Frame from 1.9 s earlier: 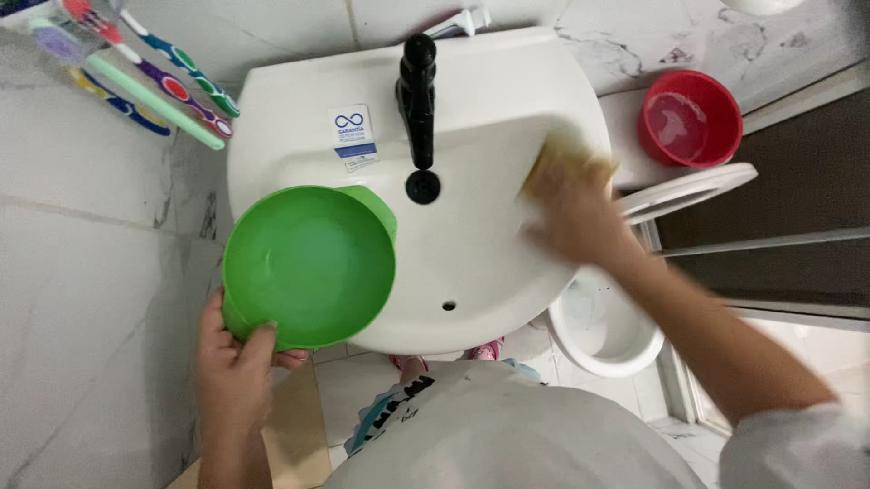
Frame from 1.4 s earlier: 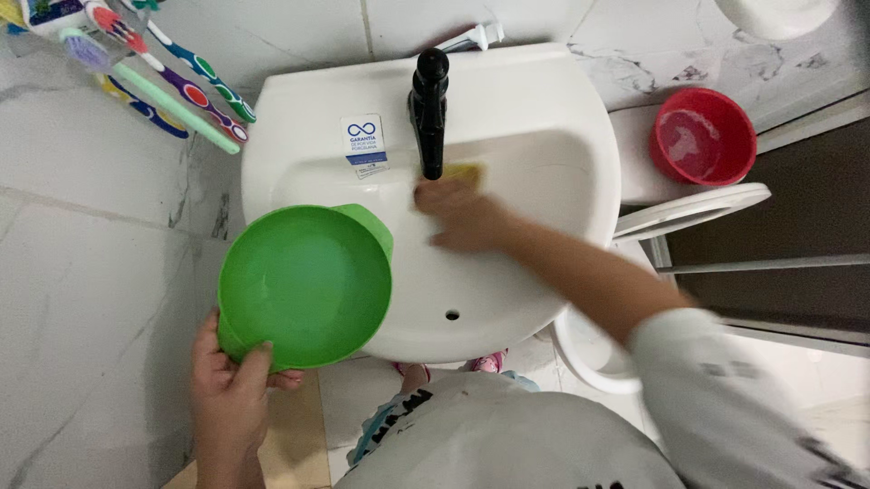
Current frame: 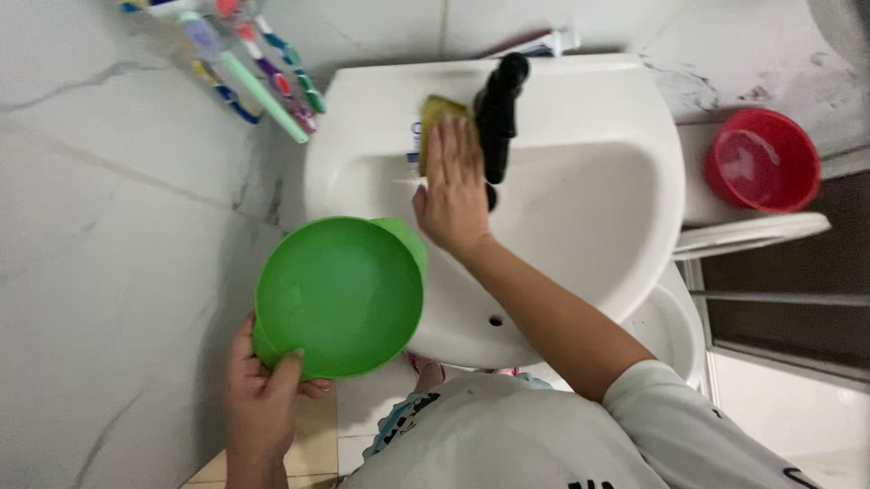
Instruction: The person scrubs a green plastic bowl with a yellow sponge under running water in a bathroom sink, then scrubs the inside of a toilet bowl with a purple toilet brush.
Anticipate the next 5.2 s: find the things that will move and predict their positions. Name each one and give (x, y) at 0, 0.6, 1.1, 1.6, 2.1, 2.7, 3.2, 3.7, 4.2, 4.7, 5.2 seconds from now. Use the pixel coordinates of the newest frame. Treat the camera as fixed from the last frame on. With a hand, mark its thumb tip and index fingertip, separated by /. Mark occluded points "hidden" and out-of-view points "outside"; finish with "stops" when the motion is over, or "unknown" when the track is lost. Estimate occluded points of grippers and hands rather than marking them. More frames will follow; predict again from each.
green plastic bowl: (339, 297) (317, 327) (313, 357) (280, 365) (335, 223) (447, 210) (490, 216) (502, 230) stops
yellow sponge: (444, 130) (433, 68) (319, 158) (397, 284) (547, 267) (513, 291) (633, 213) (510, 209) (507, 210) (513, 183) (531, 190)
black faucet handle: (510, 79) (510, 79) (510, 79) (510, 79) (510, 79) (510, 79) (510, 79) (532, 98) (567, 69) (551, 78) (551, 78)
left hand: (296, 349)/(271, 307) (263, 388)/(245, 346) (254, 427)/(230, 381) (237, 445)/(198, 401) (294, 289)/(261, 246) (403, 229)/(393, 193) (447, 198)/(431, 149) (538, 133)/(547, 95) (574, 113)/(563, 64) (495, 179)/(502, 170) (515, 176)/(520, 178)
right hand: (421, 186)/(439, 128) (392, 118)/(420, 69) (312, 227)/(297, 178) (407, 342)/(375, 308) (531, 320)/(527, 271) (515, 332)/(506, 301) (616, 253)/(620, 244) (536, 180)/(509, 190) (527, 173)/(499, 167) (505, 175)/(501, 166) (539, 170)/(524, 167)

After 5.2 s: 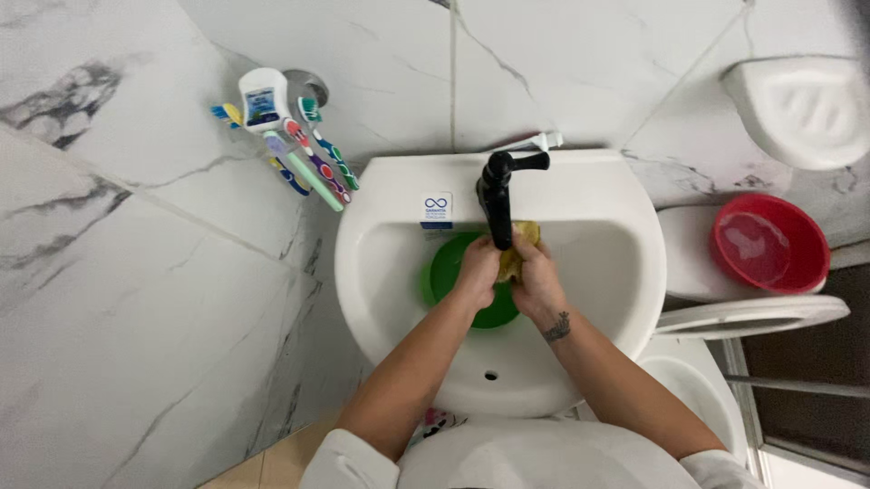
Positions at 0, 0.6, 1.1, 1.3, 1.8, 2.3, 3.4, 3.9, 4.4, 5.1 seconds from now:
yellow sponge: (517, 249) (483, 255) (517, 251) (496, 260) (481, 259) (525, 151) (491, 264) (541, 186) (464, 130) (496, 257)
left hand: (503, 236)/(509, 238) (465, 231)/(458, 231) (485, 226)/(502, 237) (466, 231)/(482, 241) (456, 291)/(448, 268) (537, 241)/(535, 248) (465, 222)/(461, 172) (497, 259)/(495, 256) (549, 240)/(546, 244) (477, 239)/(471, 239)
right hand: (519, 232)/(508, 229) (484, 235)/(482, 228) (495, 256)/(492, 238) (484, 244)/(478, 245) (468, 254)/(459, 236) (495, 153)/(513, 178) (507, 237)/(480, 237) (525, 198)/(523, 166) (438, 108)/(465, 147) (495, 242)/(493, 239)

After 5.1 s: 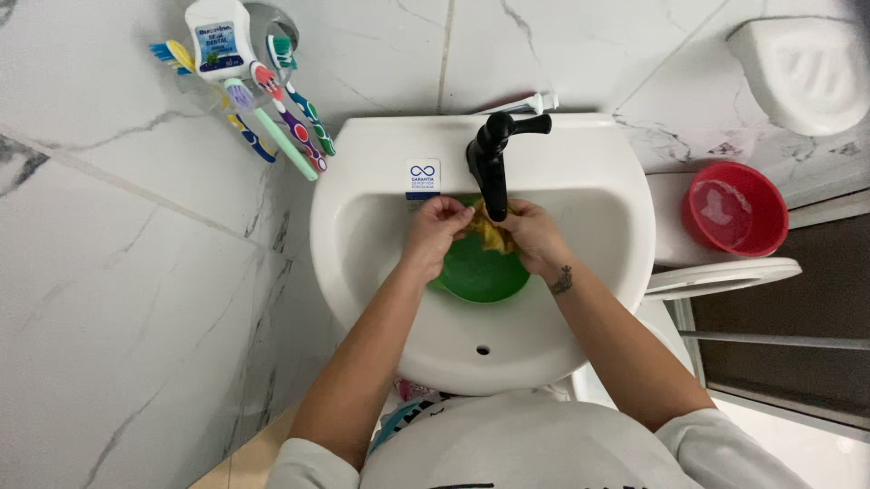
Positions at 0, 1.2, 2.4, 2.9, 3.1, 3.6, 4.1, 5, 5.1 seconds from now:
yellow sponge: (491, 228) (498, 63) (474, 254) (477, 242) (499, 230) (566, 193) (575, 147) (557, 215) (606, 180)
left hand: (472, 210)/(465, 210) (542, 209)/(543, 215) (437, 250)/(441, 225) (464, 236)/(468, 219) (472, 234)/(473, 230) (497, 210)/(506, 218) (491, 226)/(496, 232) (485, 253)/(485, 233) (502, 239)/(501, 225)
right hand: (491, 212)/(488, 209) (467, 35)/(487, 89) (482, 265)/(465, 259) (473, 254)/(469, 231) (486, 253)/(486, 233) (579, 196)/(568, 189) (544, 174)/(561, 129) (563, 218)/(565, 195) (599, 187)/(602, 173)

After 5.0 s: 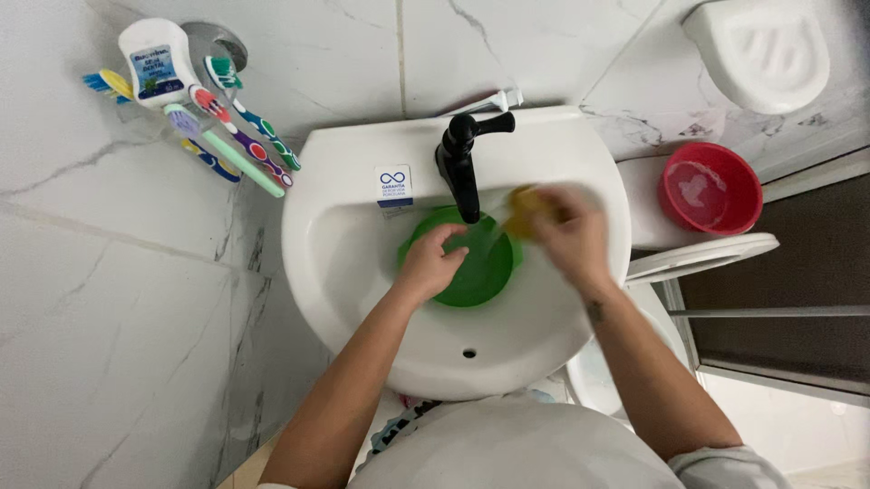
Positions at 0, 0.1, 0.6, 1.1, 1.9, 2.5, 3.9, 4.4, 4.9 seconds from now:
yellow sponge: (529, 212) (575, 172) (477, 164) (446, 161) (392, 156) (358, 216) (369, 155) (298, 254) (365, 236)
left hand: (461, 256)/(460, 235) (477, 240)/(475, 225) (476, 238)/(476, 234) (468, 264)/(476, 251) (414, 190)/(398, 154) (369, 230)/(365, 207) (406, 199)/(390, 145) (344, 272)/(319, 242) (381, 250)/(352, 228)
right hand: (535, 215)/(535, 191) (568, 180)/(570, 165) (487, 188)/(478, 171) (488, 268)/(482, 269) (476, 231)/(473, 227) (461, 237)/(458, 234) (465, 229)/(464, 223) (464, 235)/(463, 229) (472, 234)/(471, 229)

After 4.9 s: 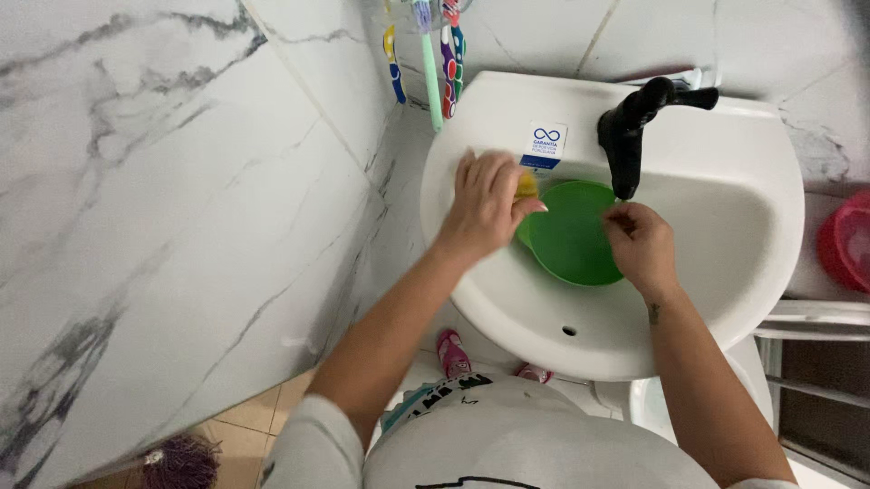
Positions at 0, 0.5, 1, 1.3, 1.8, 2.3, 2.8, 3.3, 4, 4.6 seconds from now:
yellow sponge: (523, 186) (518, 188) (515, 170) (513, 159) (509, 136) (473, 112) (438, 132) (530, 225) (668, 365) (707, 364)
left hand: (533, 205)/(514, 175) (531, 222)/(544, 216) (575, 231)/(580, 225) (578, 233)/(582, 222) (546, 163)/(552, 138) (546, 126)/(528, 89) (456, 129)/(458, 124) (483, 281)/(495, 270) (641, 327)/(654, 312) (700, 349)/(694, 334)
right hand: (609, 222)/(608, 216) (606, 222)/(603, 213) (604, 219)/(599, 211) (609, 219)/(605, 209) (606, 214)/(604, 206) (599, 220)/(598, 213) (607, 209)/(610, 204) (659, 234)/(656, 226) (734, 334)/(676, 304) (748, 356)/(687, 326)

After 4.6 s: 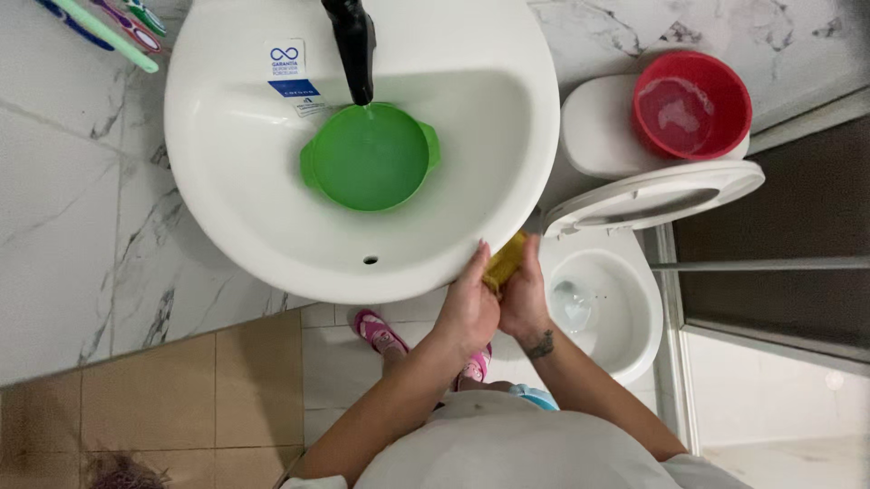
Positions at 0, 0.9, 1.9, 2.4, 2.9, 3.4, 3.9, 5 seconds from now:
green plastic bowl: (370, 158) (364, 166) (324, 172) (324, 170) (251, 173) (252, 162) (321, 165) (339, 160)
yellow sponge: (506, 259) (391, 61) (354, 257) (344, 245) (368, 142) (398, 237) (353, 246) (292, 245)
left hand: (480, 246)/(495, 234) (323, 183)/(302, 160) (275, 178)/(268, 145) (275, 181)/(268, 151) (208, 194)/(196, 163) (211, 190)/(198, 164) (279, 181)/(275, 154) (197, 173)/(200, 157)
right hand: (538, 239)/(490, 227) (386, 76)/(404, 38) (366, 274)/(353, 256) (356, 258)/(345, 241) (391, 116)/(362, 119) (402, 268)/(388, 263) (378, 249)/(368, 236) (301, 286)/(294, 248)

